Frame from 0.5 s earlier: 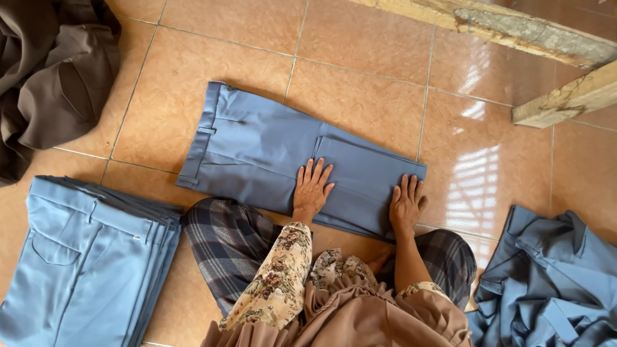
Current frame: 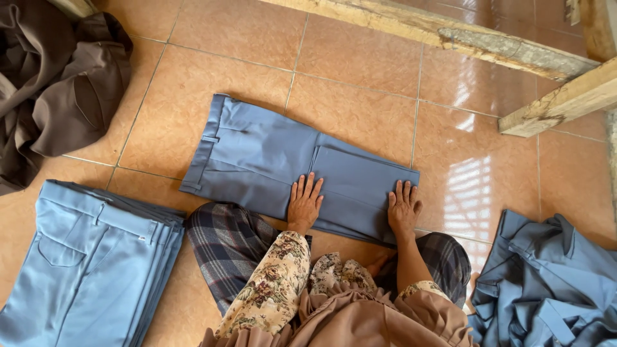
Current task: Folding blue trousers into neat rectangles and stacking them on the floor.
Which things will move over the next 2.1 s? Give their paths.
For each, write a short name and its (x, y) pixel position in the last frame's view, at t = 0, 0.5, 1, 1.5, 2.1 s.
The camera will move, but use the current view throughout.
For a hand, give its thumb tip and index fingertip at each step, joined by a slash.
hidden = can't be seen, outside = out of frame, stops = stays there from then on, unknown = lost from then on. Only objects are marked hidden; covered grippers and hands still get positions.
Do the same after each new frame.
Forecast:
blue trousers: (300, 173) (299, 169) (342, 180) stops
left hand: (322, 195)/(322, 178) (314, 199)/(313, 180) (358, 225)/(354, 207) (276, 181)/(294, 185) (300, 193)/(292, 189)
right hand: (391, 192)/(400, 180) (392, 207)/(417, 198) (437, 198)/(432, 187) (334, 188)/(353, 169) (322, 222)/(330, 199)

